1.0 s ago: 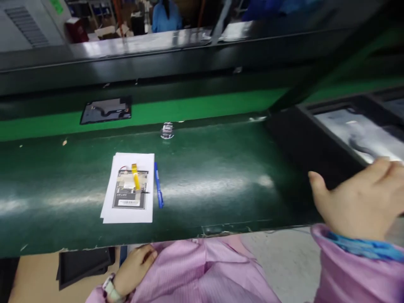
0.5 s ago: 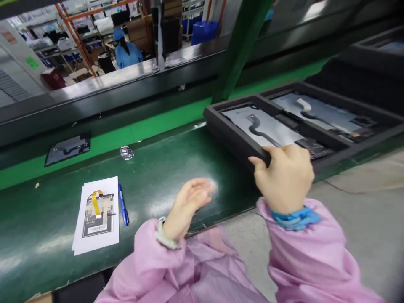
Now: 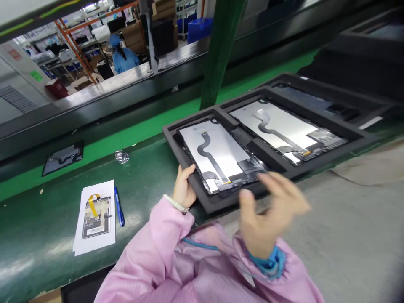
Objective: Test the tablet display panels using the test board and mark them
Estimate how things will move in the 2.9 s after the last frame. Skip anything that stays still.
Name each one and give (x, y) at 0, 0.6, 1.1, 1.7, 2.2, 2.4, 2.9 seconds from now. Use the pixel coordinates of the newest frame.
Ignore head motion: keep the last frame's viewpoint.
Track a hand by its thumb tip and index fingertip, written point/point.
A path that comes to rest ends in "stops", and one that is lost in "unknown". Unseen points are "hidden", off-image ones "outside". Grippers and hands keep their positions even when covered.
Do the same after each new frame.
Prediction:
black foam tray with two display panels: (252, 141) (180, 189) (180, 186) (181, 187) (181, 185) stops
left hand: (196, 162)/(201, 160) (122, 221)/(129, 215) (127, 216)/(124, 203) (123, 161)/(125, 151) (121, 163)/(124, 151) (121, 164)/(125, 152) (105, 185)/(109, 177)
right hand: (242, 190)/(262, 175) (215, 210)/(243, 192) (217, 209)/(246, 199) (198, 219)/(230, 210) (198, 219)/(224, 210) (198, 219)/(223, 210) (190, 231)/(196, 219)

